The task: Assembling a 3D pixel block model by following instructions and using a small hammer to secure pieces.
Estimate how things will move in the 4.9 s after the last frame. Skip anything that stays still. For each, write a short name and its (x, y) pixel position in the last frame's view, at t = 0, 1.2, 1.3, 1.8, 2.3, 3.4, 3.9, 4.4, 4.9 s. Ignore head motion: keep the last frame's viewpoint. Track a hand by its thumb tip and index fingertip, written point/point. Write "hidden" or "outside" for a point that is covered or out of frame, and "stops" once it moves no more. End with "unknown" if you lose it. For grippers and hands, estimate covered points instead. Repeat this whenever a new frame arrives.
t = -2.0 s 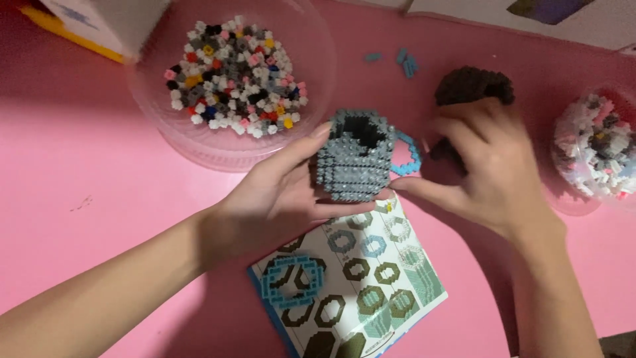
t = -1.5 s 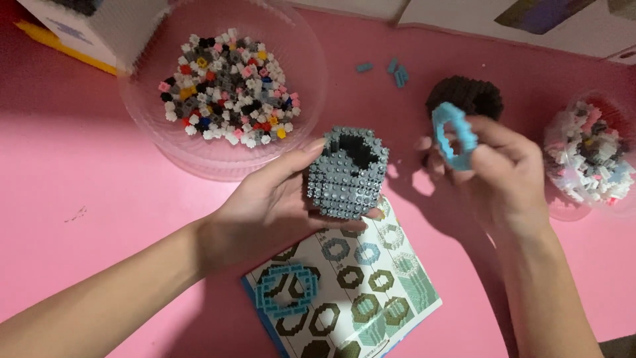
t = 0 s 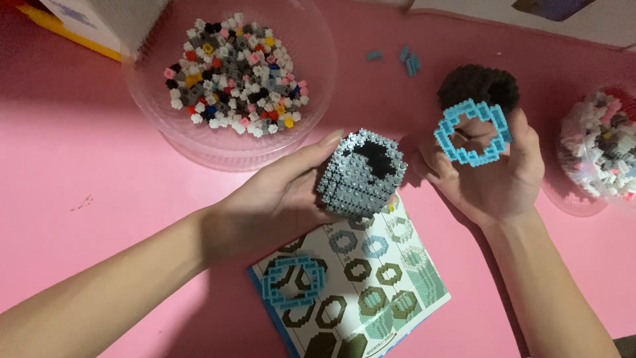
light blue block ring: (473, 132) (473, 129) (473, 130) (479, 127) (477, 142) (416, 161) (373, 169) stops
left hand: (340, 143)/(387, 151) (339, 144)/(385, 151) (340, 147)/(380, 153) (337, 140)/(390, 148) (336, 138)/(390, 152) (335, 131)/(396, 147) (331, 132)/(393, 155) (339, 146)/(384, 151) (356, 175)/(382, 166)
right hand: (518, 115)/(471, 142) (520, 119)/(458, 126) (519, 118)/(482, 162) (527, 124)/(480, 134) (518, 137)/(472, 150) (405, 184)/(441, 128) (353, 194)/(401, 140) (353, 201)/(397, 146) (361, 207)/(395, 143)

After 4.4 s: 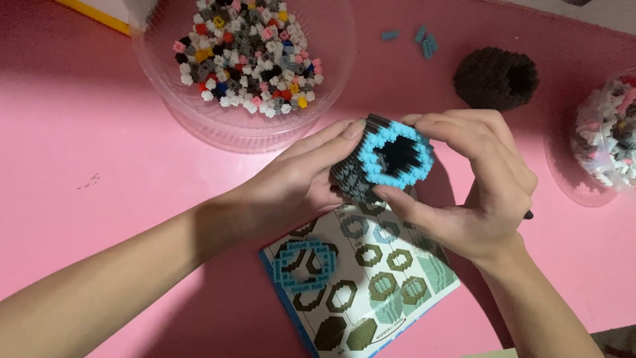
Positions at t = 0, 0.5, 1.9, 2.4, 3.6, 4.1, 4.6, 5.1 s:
gray hollow block model: (372, 161) (379, 165) (380, 164) (380, 161) (377, 154) (395, 185) (400, 171) (406, 178)
light blue block ring: (396, 154) (393, 151) (395, 153) (396, 150) (401, 170) (414, 214) (416, 203) (415, 210)
left hand: (362, 126)/(405, 133) (381, 156)/(402, 148) (382, 159)/(407, 143) (381, 155)/(407, 135) (396, 182)/(405, 146) (403, 234)/(410, 155) (400, 225)/(391, 148) (394, 219)/(393, 149)
right hand: (372, 184)/(420, 127) (380, 191)/(417, 125) (419, 165)/(408, 122) (384, 196)/(421, 120) (393, 190)/(426, 141) (432, 220)/(412, 142) (433, 209)/(418, 138) (425, 223)/(424, 145)

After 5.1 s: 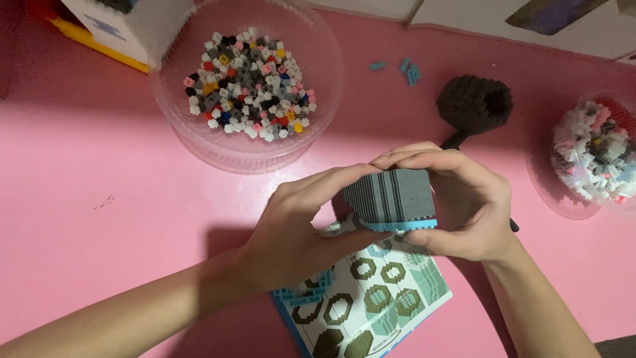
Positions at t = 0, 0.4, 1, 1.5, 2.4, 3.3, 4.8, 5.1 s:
gray hollow block model: (391, 196) (393, 205) (395, 213) (402, 222) (401, 220) (397, 201) (395, 190) (397, 188)
light blue block ring: (399, 225) (402, 233) (402, 241) (402, 250) (403, 247) (395, 228) (395, 216) (398, 215)
left hand: (381, 233)/(379, 169) (381, 242)/(384, 176) (383, 245)/(392, 179) (375, 241)/(394, 181) (382, 246)/(389, 184) (369, 225)/(379, 167) (380, 227)/(377, 167) (387, 229)/(380, 163)
right hand: (409, 237)/(405, 166) (400, 246)/(399, 171) (386, 249)/(396, 174) (373, 246)/(397, 190) (375, 243)/(398, 184) (393, 230)/(411, 170) (397, 228)/(403, 165) (405, 224)/(408, 164)

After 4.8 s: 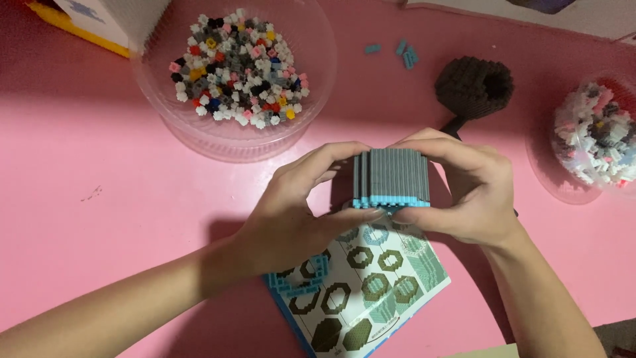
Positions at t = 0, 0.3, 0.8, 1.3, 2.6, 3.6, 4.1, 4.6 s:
gray hollow block model: (391, 175) (393, 173) (383, 165) (376, 163) (378, 169) (377, 172) (368, 173) (396, 159)
light blue block ring: (392, 202) (395, 201) (391, 185) (384, 170) (389, 179) (386, 188) (382, 171) (410, 155)
small black hammer: (453, 129) (453, 129) (453, 129) (453, 129) (453, 129) (453, 129) (453, 129) (482, 179)
left hand: (375, 213)/(372, 151) (382, 215)/(376, 148) (366, 193)/(368, 152) (373, 189)/(369, 151) (377, 210)/(369, 154) (375, 214)/(371, 155) (368, 192)/(363, 133) (433, 189)/(393, 105)
right hand: (393, 214)/(399, 150) (402, 210)/(404, 149) (423, 208)/(405, 137) (397, 181)/(380, 140) (404, 198)/(380, 155) (407, 182)/(389, 148) (444, 155)/(423, 139) (516, 226)/(527, 217)

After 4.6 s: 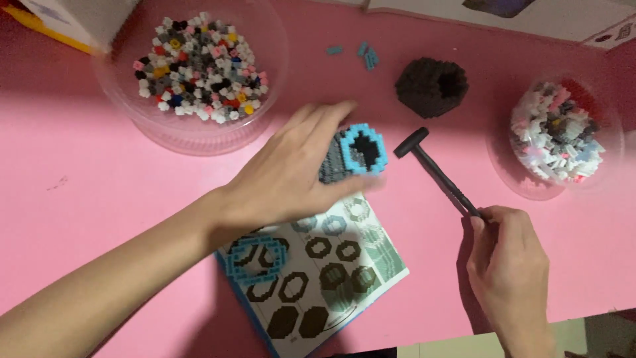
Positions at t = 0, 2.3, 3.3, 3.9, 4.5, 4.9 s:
gray hollow block model: (350, 154) (343, 128) (349, 125) (351, 143) (387, 167) (379, 193)
light blue block ring: (363, 150) (358, 125) (345, 119) (358, 148) (377, 189) (386, 222)
small black hammer: (439, 175) (489, 176) (426, 177) (412, 139) stops
left hand: (378, 180)/(351, 104) (358, 157)/(356, 100) (343, 169)/(349, 86) (349, 167)/(363, 108) (386, 204)/(399, 131) (379, 237)/(389, 150)
right hand: (479, 222)/(488, 214) (522, 244)/(485, 257) (449, 209)/(457, 222) (362, 170)/(370, 126) (393, 194)/(416, 147) (396, 213)/(408, 161)

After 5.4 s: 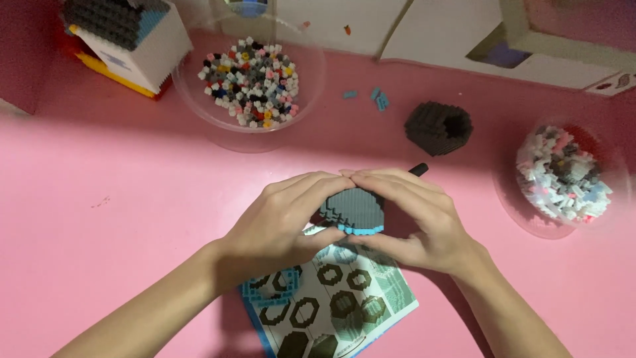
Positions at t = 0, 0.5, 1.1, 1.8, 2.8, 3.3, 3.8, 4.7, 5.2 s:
gray hollow block model: (353, 209) (352, 214) (355, 217) (367, 214) (351, 248) (349, 242) (348, 237) (356, 263) (356, 270)
light blue block ring: (360, 230) (364, 235) (360, 237) (373, 237) (356, 270) (353, 264) (365, 261) (357, 290) (357, 297)
left hand: (342, 230)/(354, 182) (355, 247)/(345, 180) (348, 244)/(354, 193) (348, 236)/(344, 186) (362, 291)/(364, 214) (361, 290)/(368, 208) (350, 271)/(362, 205) (359, 306)/(372, 226) (364, 310)/(376, 231)
right hand: (349, 243)/(356, 181) (358, 245)/(364, 188) (364, 242)/(369, 194) (363, 242)/(376, 186) (357, 265)/(364, 223) (366, 257)/(368, 210) (362, 262)/(369, 207) (377, 293)/(383, 228) (381, 297)/(384, 231)

